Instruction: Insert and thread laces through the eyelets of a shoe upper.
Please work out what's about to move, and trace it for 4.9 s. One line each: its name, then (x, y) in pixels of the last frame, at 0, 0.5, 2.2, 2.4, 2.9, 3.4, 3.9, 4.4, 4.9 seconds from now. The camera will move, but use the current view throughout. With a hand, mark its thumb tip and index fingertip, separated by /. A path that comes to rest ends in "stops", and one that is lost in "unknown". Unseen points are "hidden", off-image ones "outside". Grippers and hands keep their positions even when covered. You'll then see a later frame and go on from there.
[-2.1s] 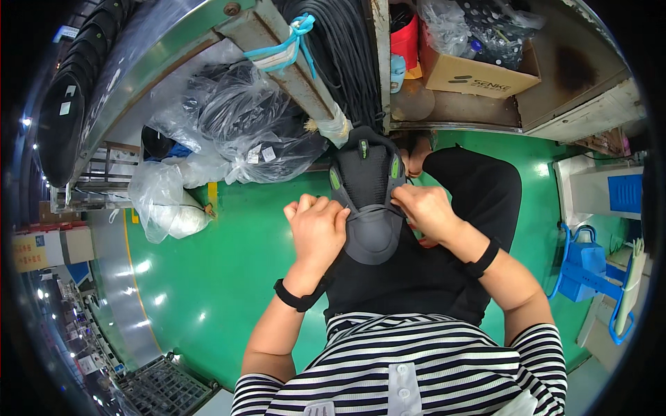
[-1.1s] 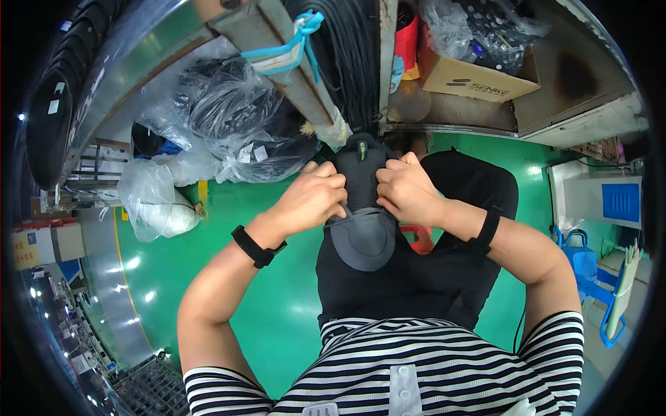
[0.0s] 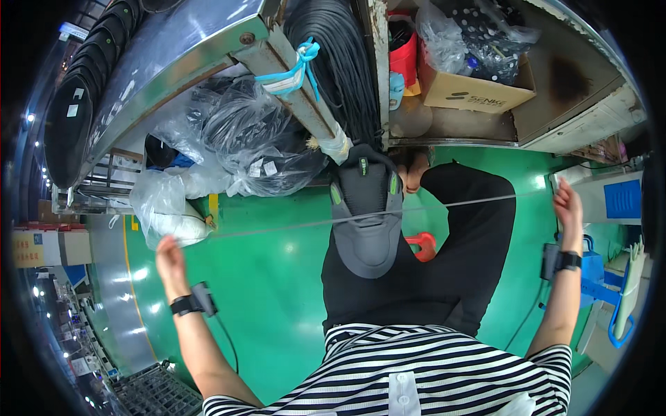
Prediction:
gray shoelace: (366, 216) (368, 219) (371, 221) (380, 218) (379, 219) (375, 219) (377, 215) (368, 220) (368, 219)
left hand: (176, 241)/(175, 236) (339, 214)/(338, 216) (358, 194)/(354, 189) (366, 199)/(359, 194) (355, 196)/(356, 191) (361, 201)/(361, 194) (370, 195)/(369, 188) (365, 178)/(361, 176) (364, 176)/(358, 171)
right hand: (551, 177)/(546, 171) (400, 203)/(400, 204) (348, 325)/(350, 314) (347, 314)/(353, 306) (394, 242)/(389, 236) (386, 227)/(380, 226) (392, 191)/(392, 187) (374, 194)/(375, 189) (373, 193)/(375, 190)

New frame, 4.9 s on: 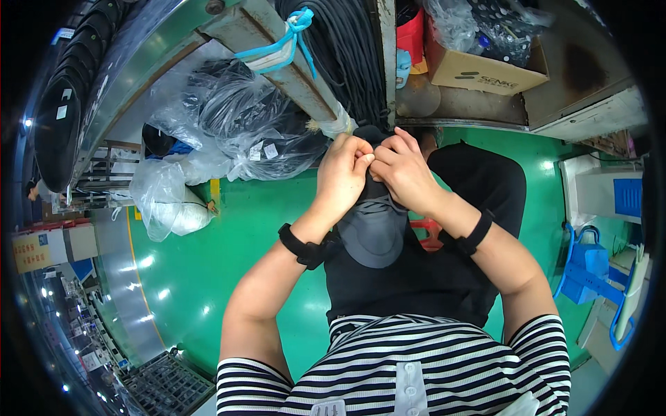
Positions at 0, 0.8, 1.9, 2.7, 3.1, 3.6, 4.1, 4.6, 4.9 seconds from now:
left hand: (370, 158)/(364, 153) (365, 183)/(360, 180) (362, 202)/(362, 192) (346, 208)/(349, 203) (349, 203)/(350, 199) (363, 216)/(353, 204) (328, 190)/(332, 173) (328, 189)/(327, 183) (336, 191)/(337, 190)
right hand: (380, 177)/(382, 175) (377, 173)/(376, 162) (392, 195)/(402, 203) (432, 191)/(424, 185) (523, 167)/(516, 159) (553, 182)/(547, 179) (414, 171)/(413, 170) (410, 181)/(413, 178) (411, 179)/(409, 165)

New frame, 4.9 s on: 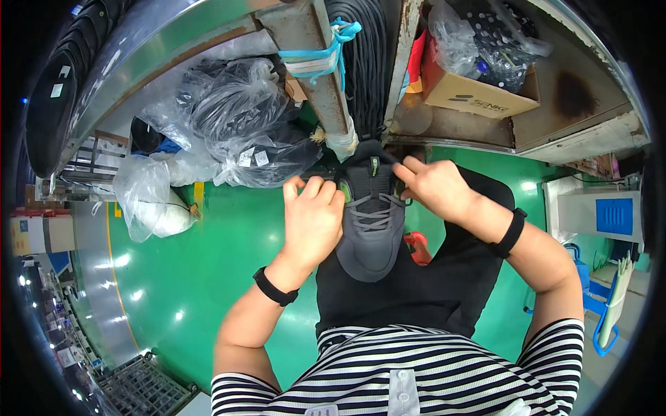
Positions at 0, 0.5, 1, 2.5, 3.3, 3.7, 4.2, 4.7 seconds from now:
gray and black shoe upper with green accents: (371, 213) (371, 209) (369, 206) (369, 208) (370, 207) (372, 203) (378, 204) (383, 201)
left hand: (335, 204)/(336, 203) (346, 200)/(348, 188) (354, 193)/(353, 192) (335, 193)/(332, 191) (340, 192)/(339, 188) (337, 199)/(339, 183) (333, 194)/(325, 189) (330, 198)/(325, 198)
right hand: (408, 195)/(407, 182) (405, 199)/(401, 181) (389, 200)/(393, 197) (405, 191)/(406, 197) (404, 187)/(399, 175) (384, 188)/(392, 188) (351, 194)/(350, 187) (360, 194)/(366, 190)

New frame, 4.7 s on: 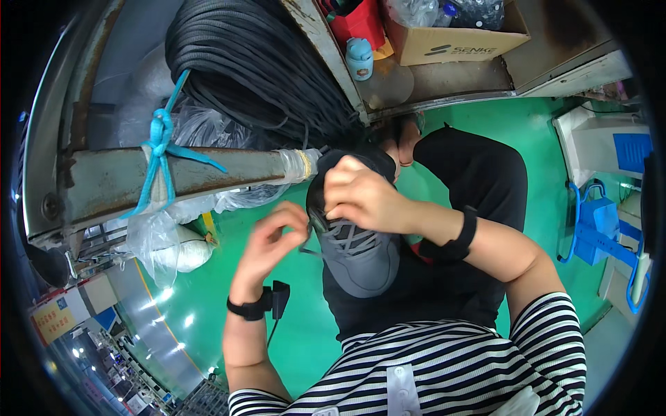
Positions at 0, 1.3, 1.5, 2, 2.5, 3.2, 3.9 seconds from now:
gray and black shoe upper with green accents: hidden hidden hidden (431, 192) (362, 202) (362, 203) (404, 182)

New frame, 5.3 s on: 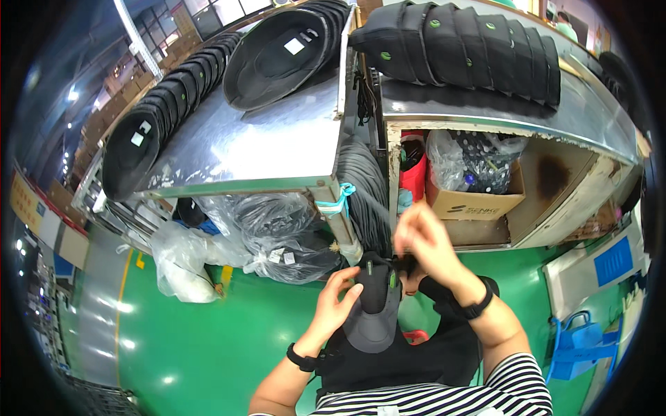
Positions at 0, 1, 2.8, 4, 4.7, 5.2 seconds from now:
gray shoelace: (385, 213) (397, 372) (391, 374) (382, 373) stops
left hand: (367, 294)/(358, 264) (182, 372)/(183, 371) (287, 323)/(287, 321) (357, 319)/(353, 319) (357, 311)/(355, 319) (357, 313)/(353, 313)
right hand: (393, 245)/(396, 244) (573, 274)/(572, 268) (455, 299)/(453, 301) (390, 313)/(394, 311) stops

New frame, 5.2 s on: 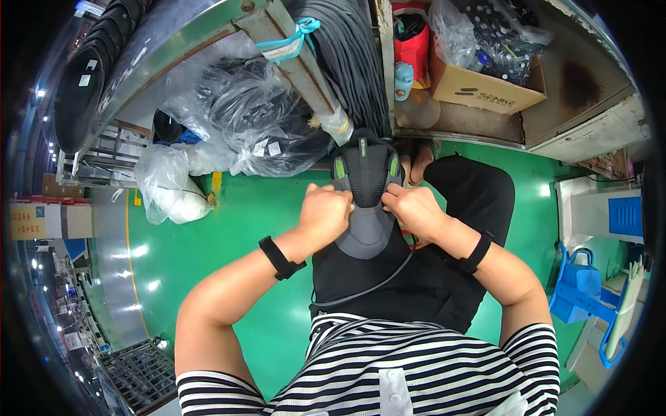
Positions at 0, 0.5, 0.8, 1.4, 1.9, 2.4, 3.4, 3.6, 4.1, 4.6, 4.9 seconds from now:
gray and black shoe upper with green accents: (365, 196) (361, 202) (359, 201) (366, 161) (351, 160) (363, 161) hidden hidden hidden hidden hidden
left hand: (349, 210)/(344, 211) (341, 216)/(346, 202) (345, 212)/(342, 198) (341, 195)/(339, 183) (346, 200)/(346, 191) (338, 202)/(340, 190) (325, 200)/(330, 185) (329, 203)/(334, 191) (329, 198)/(326, 196) (340, 187)/(342, 179) (330, 198)/(334, 186)
right hand: (389, 211)/(391, 204) (386, 213)/(381, 200) (381, 211)/(384, 196) (369, 193)/(369, 174) (370, 183)/(374, 177) (348, 172)/(351, 176) (314, 187)/(322, 180) (315, 180)/(321, 173) (324, 183)/(329, 180) (343, 185)/(346, 185) (333, 179)/(334, 175)

